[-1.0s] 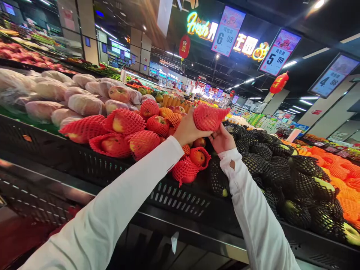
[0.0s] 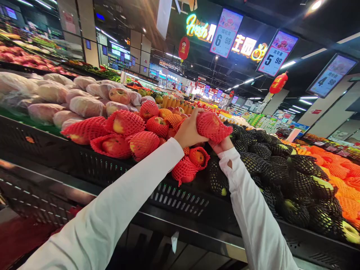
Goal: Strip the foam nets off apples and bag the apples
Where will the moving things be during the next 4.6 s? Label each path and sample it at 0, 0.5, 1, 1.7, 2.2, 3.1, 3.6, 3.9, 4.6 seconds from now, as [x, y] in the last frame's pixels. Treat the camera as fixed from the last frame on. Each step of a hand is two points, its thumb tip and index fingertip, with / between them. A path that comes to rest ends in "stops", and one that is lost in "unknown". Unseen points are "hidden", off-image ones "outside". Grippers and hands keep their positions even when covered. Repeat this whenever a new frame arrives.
apple in red foam net: [211, 126] [212, 130] [207, 130] [211, 128] [209, 130] [197, 115] [194, 112] [194, 113] [190, 124]
left hand: [208, 138]/[206, 113] [209, 142]/[212, 117] [205, 142]/[209, 117] [196, 128]/[199, 120] [196, 128]/[196, 130] [203, 125]/[192, 111] [200, 123]/[188, 110] [201, 124]/[188, 112] [198, 129]/[181, 120]
right hand: [217, 124]/[215, 124] [215, 130]/[218, 126] [207, 130]/[209, 126] [215, 125]/[214, 125] [212, 126]/[211, 125] [211, 128]/[209, 133] [197, 145]/[202, 143] [200, 145]/[203, 142] [200, 137]/[209, 132]

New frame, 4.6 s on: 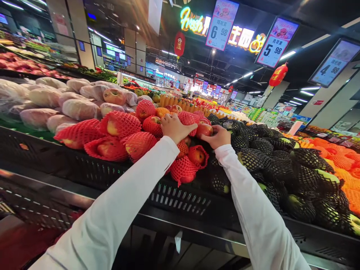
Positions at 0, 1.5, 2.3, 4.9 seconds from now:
red apple in red foam net: [204, 130] [202, 133] [203, 122] [203, 122]
left hand: [196, 126]/[179, 118] [204, 145]/[209, 128] [203, 144]/[200, 135] [204, 116]/[200, 113]
right hand: [199, 135]/[208, 129] [196, 138]/[206, 125] [212, 123]/[210, 125] [210, 125]/[207, 130]

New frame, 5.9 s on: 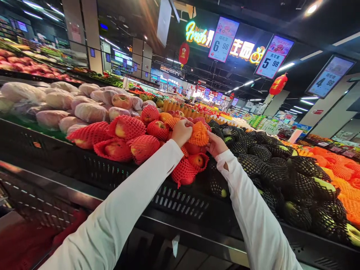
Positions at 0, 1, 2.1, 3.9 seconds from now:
apple in orange foam net: [199, 134] [200, 140] [205, 133] [200, 145]
left hand: [191, 129]/[194, 127] [193, 133]/[192, 137] [203, 125]/[202, 116] [193, 138]/[193, 141]
right hand: [205, 133]/[206, 133] [207, 134]/[208, 136] [213, 132]/[216, 133] [202, 134]/[200, 150]

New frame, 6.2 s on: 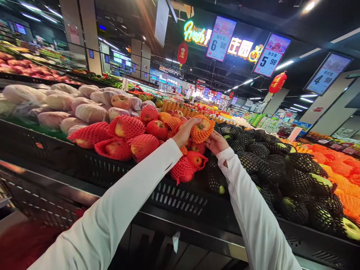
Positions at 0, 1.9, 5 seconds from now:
apple in orange foam net: [201, 129] hidden [196, 118]
right hand: [207, 132]/[209, 133] [221, 123]/[209, 130] [191, 147]/[194, 148]

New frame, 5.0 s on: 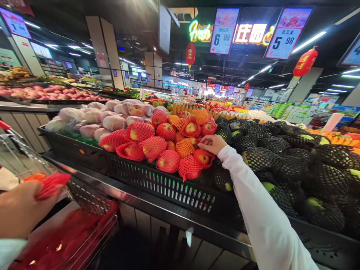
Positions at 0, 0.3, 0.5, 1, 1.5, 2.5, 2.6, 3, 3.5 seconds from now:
red foam net: hidden [144, 129] [166, 127] hidden hidden [194, 128] [191, 127] [188, 121] [195, 121]
yellow-red apple: hidden [205, 145] [205, 145] [205, 145] [206, 146] [211, 130] [209, 132] [198, 142] [198, 140]
right hand: [197, 146]/[200, 147] [198, 145]/[201, 146] [200, 143]/[203, 145] [202, 142]/[204, 144] [203, 142]/[205, 142] [204, 136]/[212, 128] [202, 139]/[210, 127] [195, 148]/[197, 139] [194, 143]/[197, 138]

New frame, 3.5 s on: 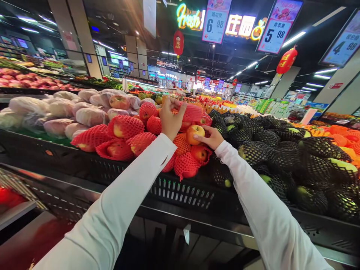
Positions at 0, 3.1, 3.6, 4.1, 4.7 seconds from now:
red foam net: [191, 114] [196, 137] [195, 141] [207, 125] [210, 123]
yellow-red apple: [195, 134] [197, 138] [196, 140] [209, 124] [211, 123]
right hand: [191, 138]/[193, 132] [196, 126]/[200, 133] [190, 145]/[189, 137] [205, 117]/[200, 119] [211, 112]/[207, 116]

